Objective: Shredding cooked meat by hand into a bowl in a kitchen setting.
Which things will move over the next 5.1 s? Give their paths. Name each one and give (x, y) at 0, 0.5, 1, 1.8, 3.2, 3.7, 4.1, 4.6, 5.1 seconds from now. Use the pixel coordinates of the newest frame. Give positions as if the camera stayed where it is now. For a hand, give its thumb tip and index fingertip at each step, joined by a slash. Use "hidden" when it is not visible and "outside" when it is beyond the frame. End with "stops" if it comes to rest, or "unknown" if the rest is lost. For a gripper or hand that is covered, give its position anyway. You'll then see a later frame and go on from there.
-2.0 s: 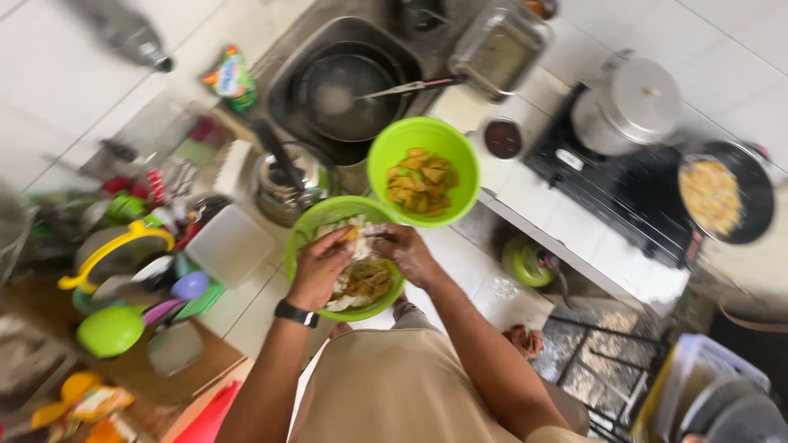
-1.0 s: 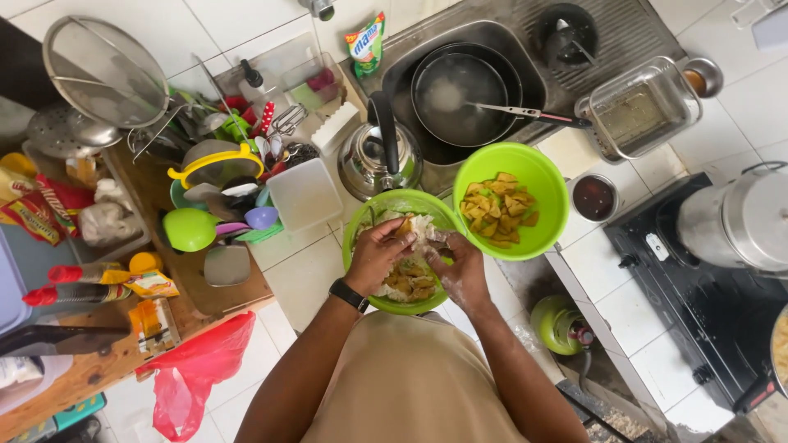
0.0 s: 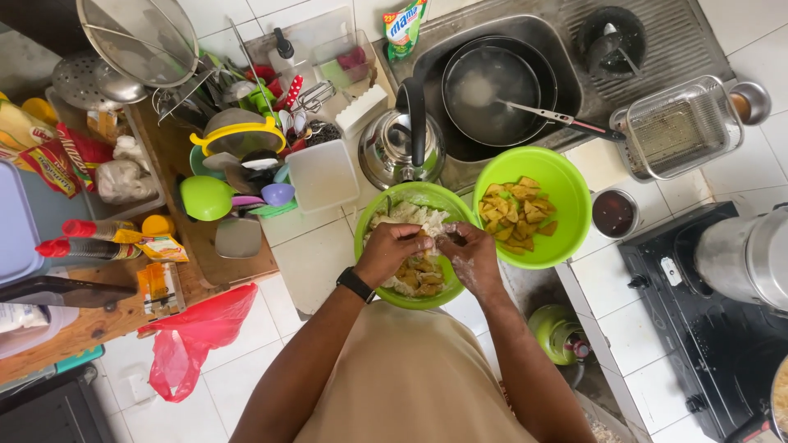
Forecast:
fried tofu piece with white filling: (430, 234) (426, 238) (421, 229) (423, 229) (415, 232) (397, 225) (390, 215) (387, 225) (378, 228)
left hand: (431, 237)/(429, 232) (427, 247)/(428, 238) (412, 238)/(410, 235) (418, 239)/(416, 222) (405, 227)/(405, 213) (394, 229)/(399, 211) (383, 220)/(392, 203) (393, 226)/(383, 201) (516, 212)/(518, 213)
right hand: (437, 240)/(441, 234) (438, 240)/(439, 233) (428, 245)/(430, 231) (436, 241)/(435, 222) (413, 239)/(418, 227) (441, 247)/(443, 231) (443, 262)/(445, 247) (446, 269)/(448, 258) (459, 275)/(452, 263)

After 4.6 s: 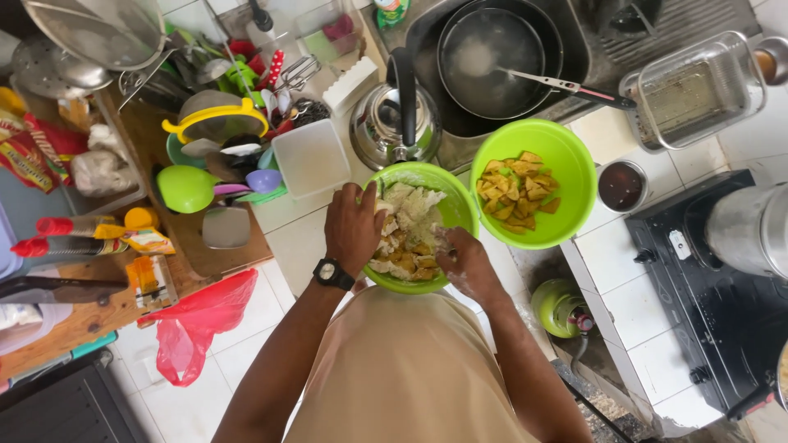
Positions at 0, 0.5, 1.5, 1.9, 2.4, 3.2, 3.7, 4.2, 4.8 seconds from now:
fried tofu piece with white filling: hidden hidden hidden hidden (466, 207) (393, 243) (397, 237) (404, 236) (413, 232)
sticky lump of pale meat filling: hidden hidden (595, 207) (587, 211) (482, 229) (420, 256) (409, 249) (419, 246) (435, 237)
left hand: (383, 212)/(372, 186) (514, 192)/(516, 193) (502, 184)/(498, 188) (515, 180)/(507, 182) (459, 211)/(462, 204) (390, 248)/(391, 233) (394, 246)/(403, 230) (398, 239)/(402, 232) (410, 236)/(408, 229)
right hand: (441, 254)/(442, 243) (454, 260)/(446, 248) (595, 206)/(590, 191) (587, 209)/(582, 196) (481, 230)/(476, 218) (413, 253)/(418, 238) (408, 268)/(396, 238) (412, 255)/(409, 235) (435, 241)/(436, 225)

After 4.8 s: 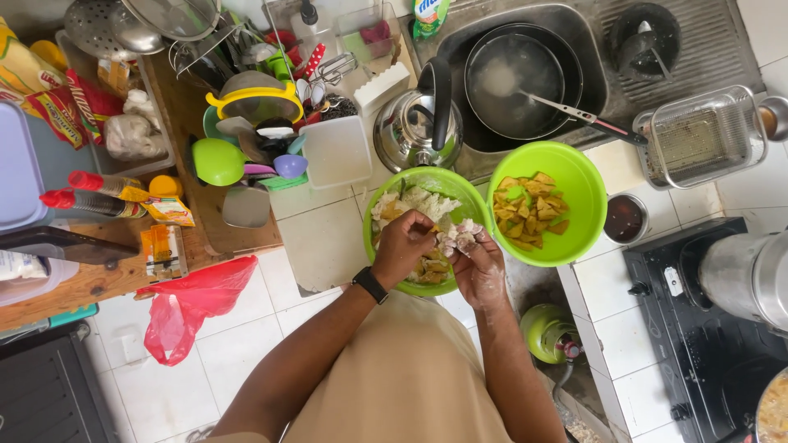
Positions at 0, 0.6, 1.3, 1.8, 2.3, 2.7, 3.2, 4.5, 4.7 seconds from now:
fried tofu piece with white filling: (435, 230) (438, 231) (444, 234) (444, 235) (443, 232) (440, 229) (444, 227) (441, 216) (441, 214)
left hand: (432, 233)/(430, 226) (431, 229)/(432, 222) (441, 240)/(440, 228) (436, 239)/(438, 228) (440, 240)/(437, 226) (431, 230)/(431, 221) (428, 233)/(440, 218) (439, 224)/(437, 209) (440, 225)/(438, 208)
right hand: (458, 239)/(461, 225) (456, 245)/(444, 232) (445, 244)/(452, 238) (453, 248)/(457, 234) (450, 243)/(452, 236) (447, 244)/(450, 234) (448, 229)/(452, 224) (441, 223)/(446, 216) (443, 222)/(451, 215)

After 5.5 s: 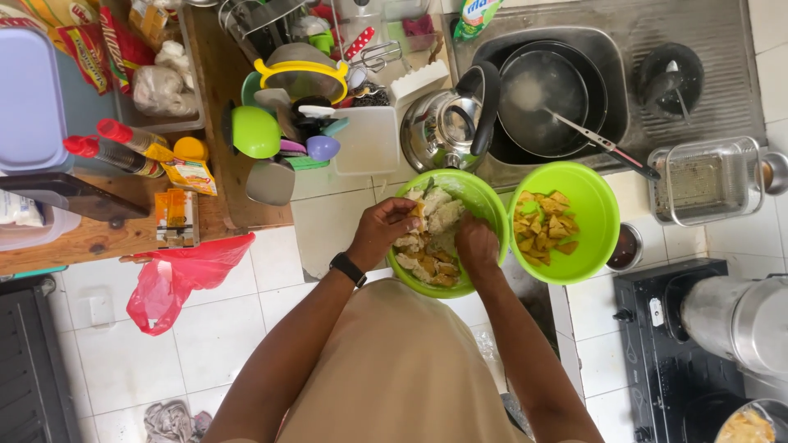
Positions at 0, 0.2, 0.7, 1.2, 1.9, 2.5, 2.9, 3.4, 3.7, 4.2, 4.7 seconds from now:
fried tofu piece with white filling: (417, 215) (415, 214) (412, 211) (415, 211) (413, 212) (411, 213) (413, 213) (417, 215) (436, 220) (465, 232) (469, 230)
left hand: (420, 224)/(416, 204) (416, 223)/(411, 204) (415, 222)/(409, 203) (415, 221)/(410, 203) (415, 224)/(410, 205) (414, 224)/(411, 205) (414, 222)/(412, 205) (417, 224)/(414, 207) (430, 225)/(431, 209) (458, 232)/(461, 219) (458, 232)/(460, 218)
right hand: (463, 235)/(467, 231) (457, 238)/(469, 222) (458, 237)/(460, 217) (475, 201)/(474, 189) (449, 240)/(454, 219) (451, 248)/(456, 231) (445, 241)/(454, 233) (456, 234)/(459, 235) (470, 234)/(465, 230) (478, 238)/(467, 228) (468, 237)/(498, 206)

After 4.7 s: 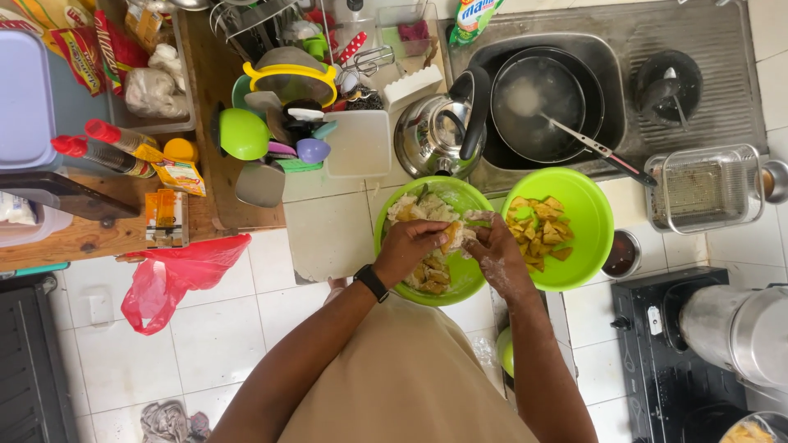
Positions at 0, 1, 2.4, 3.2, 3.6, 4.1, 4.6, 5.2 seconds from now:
fried tofu piece with white filling: (454, 234) (451, 228) (458, 233) (457, 234) (455, 237) (457, 258) (451, 230) (448, 224)
left hand: (444, 235)/(447, 222) (442, 231)/(445, 218) (455, 244)/(456, 233) (450, 238)/(454, 229) (448, 238)/(451, 227) (456, 261)/(456, 248) (447, 231)/(447, 217) (454, 239)/(454, 224)
right hand: (452, 240)/(485, 210) (458, 240)/(457, 230) (466, 248)/(468, 243) (460, 241)/(464, 223) (464, 241)/(474, 230) (467, 262)/(473, 245) (475, 236)/(482, 218) (465, 244)/(460, 235)

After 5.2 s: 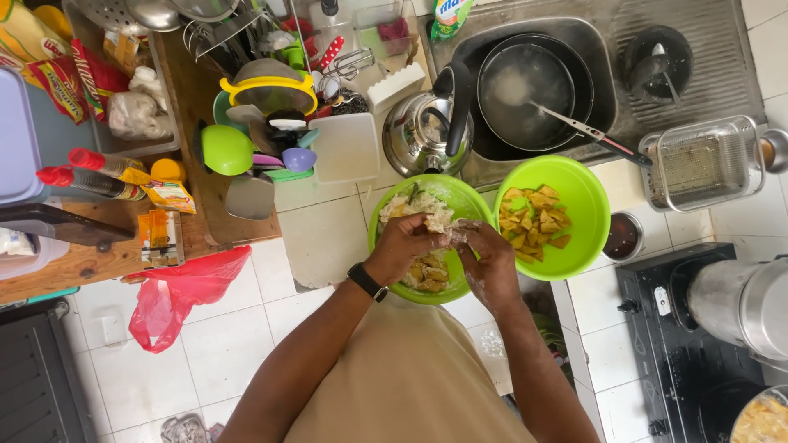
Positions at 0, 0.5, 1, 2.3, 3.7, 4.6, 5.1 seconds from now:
fried tofu piece with white filling: (438, 221) (440, 225) (442, 232) (426, 238) (425, 239) (394, 235) (394, 235)
left hand: (446, 236)/(445, 221) (444, 237)/(443, 223) (449, 248)/(450, 221) (430, 247)/(437, 227) (424, 239)/(424, 224) (365, 226)/(364, 210) (369, 236)/(370, 220)
right hand: (456, 241)/(450, 232) (447, 248)/(462, 231) (456, 247)/(458, 238) (477, 247)/(485, 232) (431, 250)/(433, 235) (402, 249)/(410, 234) (452, 246)/(446, 228)

